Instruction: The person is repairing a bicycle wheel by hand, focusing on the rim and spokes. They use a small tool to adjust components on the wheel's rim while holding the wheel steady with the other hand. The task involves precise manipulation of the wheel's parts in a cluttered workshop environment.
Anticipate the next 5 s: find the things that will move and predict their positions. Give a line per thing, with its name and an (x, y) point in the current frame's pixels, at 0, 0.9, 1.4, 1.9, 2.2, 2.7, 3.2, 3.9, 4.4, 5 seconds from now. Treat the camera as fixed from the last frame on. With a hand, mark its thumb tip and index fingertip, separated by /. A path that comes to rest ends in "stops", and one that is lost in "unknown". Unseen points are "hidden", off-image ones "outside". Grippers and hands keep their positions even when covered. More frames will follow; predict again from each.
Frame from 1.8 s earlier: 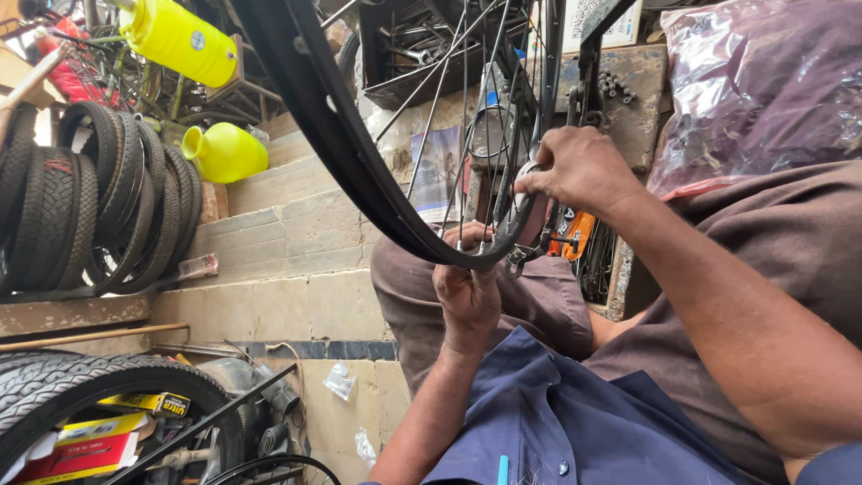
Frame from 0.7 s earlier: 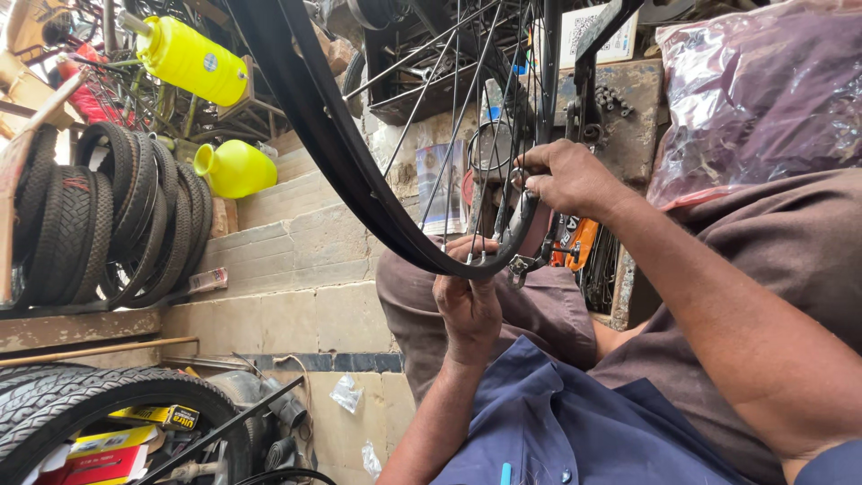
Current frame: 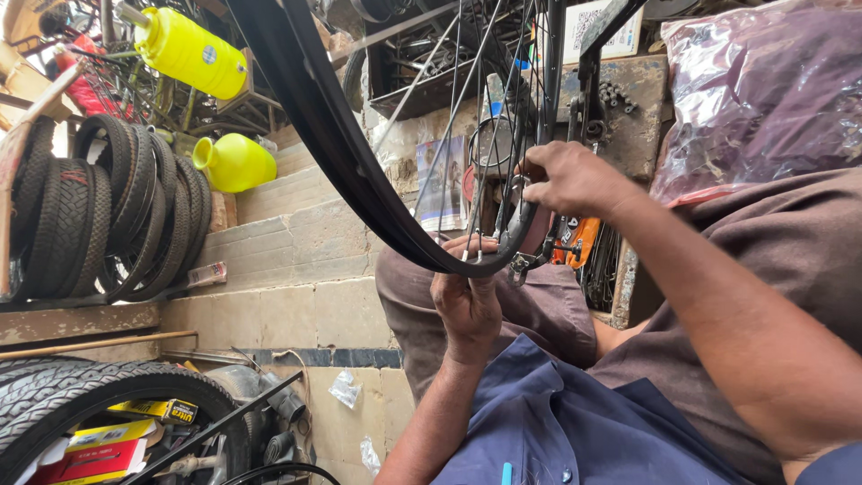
small round metal spoke key: (520, 185) (526, 183) (520, 180) (530, 172) (535, 160) (532, 170) (530, 180) (529, 184) (537, 171) (530, 187)
right hand: (518, 194)/(528, 180) (521, 193)/(530, 161) (528, 180)/(520, 166) (544, 171)/(535, 159) (538, 160)/(538, 140) (526, 189)/(538, 165) (517, 187)/(530, 172) (542, 183)/(520, 182) (518, 194)/(559, 176) (540, 186)/(528, 179)

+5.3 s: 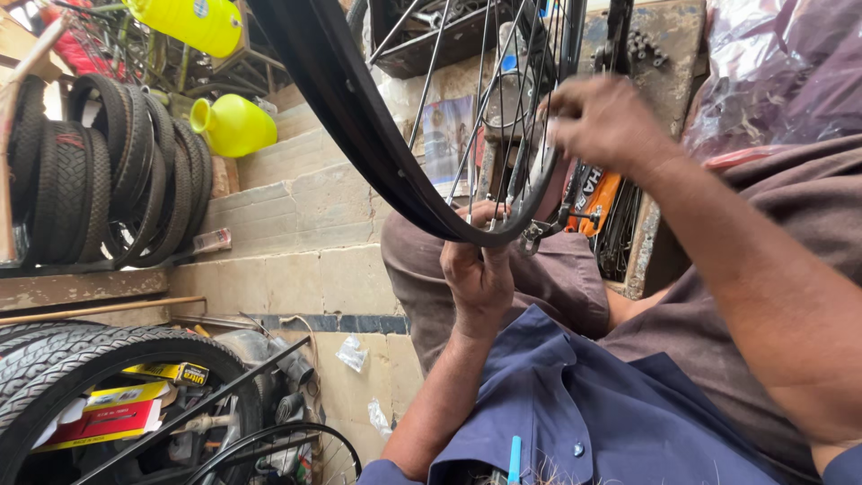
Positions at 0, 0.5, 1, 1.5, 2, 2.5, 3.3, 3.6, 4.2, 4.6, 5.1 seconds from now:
black spoked bicycle wheel: (438, 92) (440, 103) (442, 101) (431, 102) (453, 110) (441, 110) (450, 111) (453, 112) (438, 110) (441, 105) (441, 98)
small round metal spoke key: (548, 131) (540, 135) (543, 148) (533, 142) (540, 145) (541, 135) (546, 140) (548, 141) (552, 127) (545, 133) (543, 134)
right hand: (558, 133)/(556, 115) (542, 147)/(547, 121) (533, 166)/(561, 152) (542, 135)/(536, 119) (544, 144)/(542, 126) (548, 135)/(547, 114) (552, 154)/(556, 131) (527, 165)/(567, 137) (559, 127)/(561, 109) (542, 151)/(559, 132) (533, 152)/(558, 134)

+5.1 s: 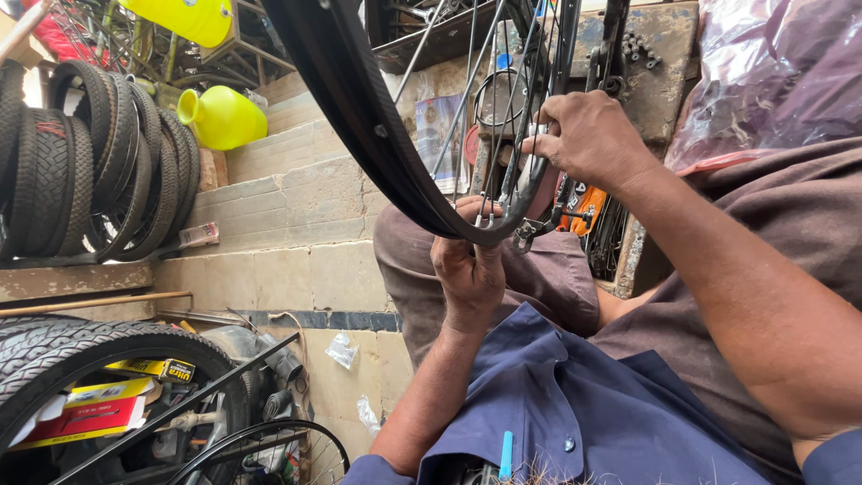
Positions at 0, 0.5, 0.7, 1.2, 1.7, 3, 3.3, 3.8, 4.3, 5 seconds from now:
black spoked bicycle wheel: (438, 94) (432, 94) (432, 99) (441, 101) (439, 107) (438, 108) (439, 107) (444, 112) (457, 114) (447, 78)
small round metal spoke key: (537, 133) (525, 146) (525, 146) (531, 142) (525, 147) (530, 146) (530, 145) (557, 124) (544, 142) (539, 143)
right hand: (526, 151)/(552, 134) (509, 158)/(522, 145) (520, 157)/(509, 143) (548, 150)/(521, 125) (516, 156)/(518, 146) (535, 142)/(529, 135) (537, 137)/(527, 136) (560, 113)/(552, 100) (556, 167)/(553, 148) (533, 159)/(551, 134)

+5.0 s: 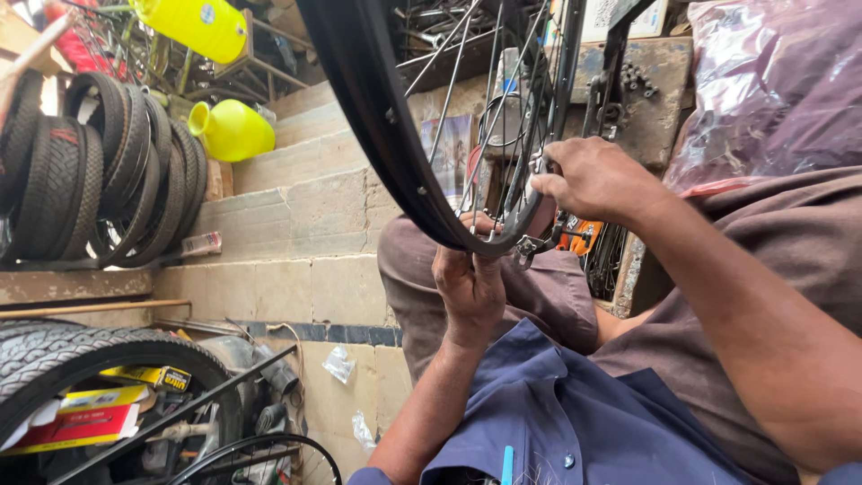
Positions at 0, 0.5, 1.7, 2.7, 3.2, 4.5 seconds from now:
black spoked bicycle wheel: (455, 101) (448, 94) (451, 107) (451, 114) (447, 118) (448, 84)
small round metal spoke key: (541, 164) (532, 170) (539, 170) (526, 176) (520, 181) (532, 176)
right hand: (535, 180)/(553, 157) (516, 185)/(519, 170) (545, 178)/(534, 151) (513, 174)/(528, 175) (516, 185)/(518, 181) (537, 194)/(554, 181)

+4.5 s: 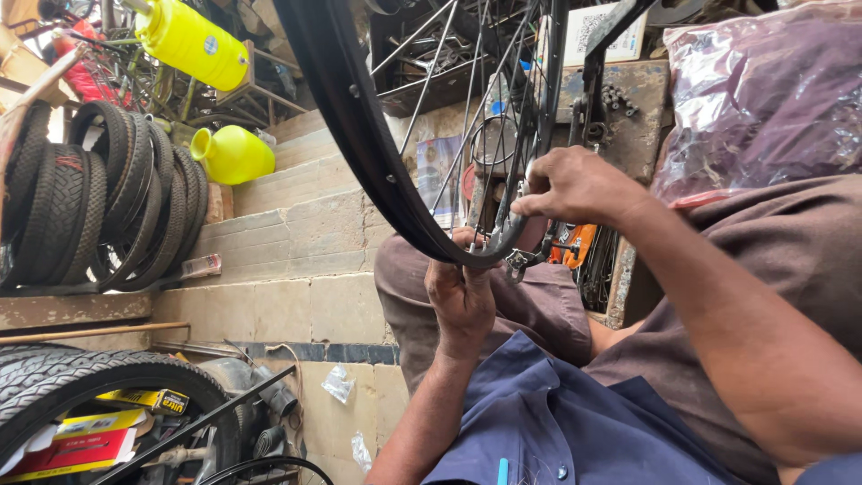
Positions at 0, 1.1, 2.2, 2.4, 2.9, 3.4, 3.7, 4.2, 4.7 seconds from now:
black spoked bicycle wheel: (438, 108) (449, 138) (541, 56) (569, 52) outside (524, 32) (516, 68) (532, 65) outside
left hand: (480, 257)/(479, 239) (482, 262)/(486, 241) (509, 160)/(514, 148) (490, 158)/(488, 160) (456, 187)/(438, 192) (413, 199)/(404, 207) (306, 299)/(295, 309) (257, 396)/(249, 420) (381, 260)/(362, 265)
right hand: (528, 210)/(544, 197) (509, 190)/(513, 165) (554, 182)/(550, 172) (547, 206)/(538, 187) (538, 169)/(526, 157) (534, 158)/(522, 147) (527, 159)/(516, 148) (539, 142)/(532, 142) (554, 175)/(551, 163)

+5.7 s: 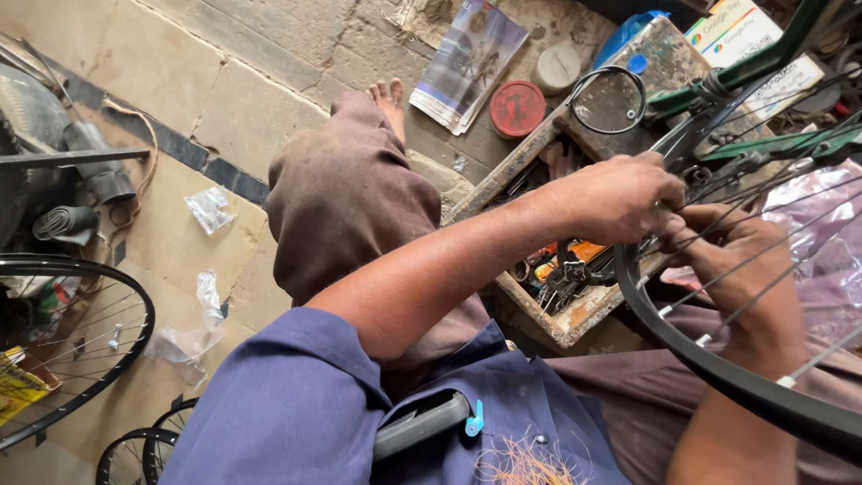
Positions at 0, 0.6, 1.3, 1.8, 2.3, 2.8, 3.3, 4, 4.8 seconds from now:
black spoked bicycle wheel: (768, 249) (763, 240) (760, 242) (772, 235) (741, 244) (635, 130) (549, 77) (569, 102) (588, 119)
small round metal spoke key: hidden (703, 221) hidden hidden hidden hidden (616, 188) (602, 195) (609, 196)
left hand: (685, 232)/(672, 212) (731, 207)/(728, 188) (709, 209)/(689, 176) (677, 216)/(667, 199) (674, 215)/(648, 198) (638, 181)/(655, 133) (613, 171)/(617, 160) (629, 196)/(628, 184) (629, 182)/(627, 156)
right hand: (666, 226)/(666, 222) (705, 210)/(707, 198) (665, 231)/(666, 219) (666, 241)/(667, 200) (657, 252)/(663, 205) (644, 189)/(658, 169) (614, 202)/(625, 187) (611, 206)/(621, 204) (615, 196)/(626, 174)

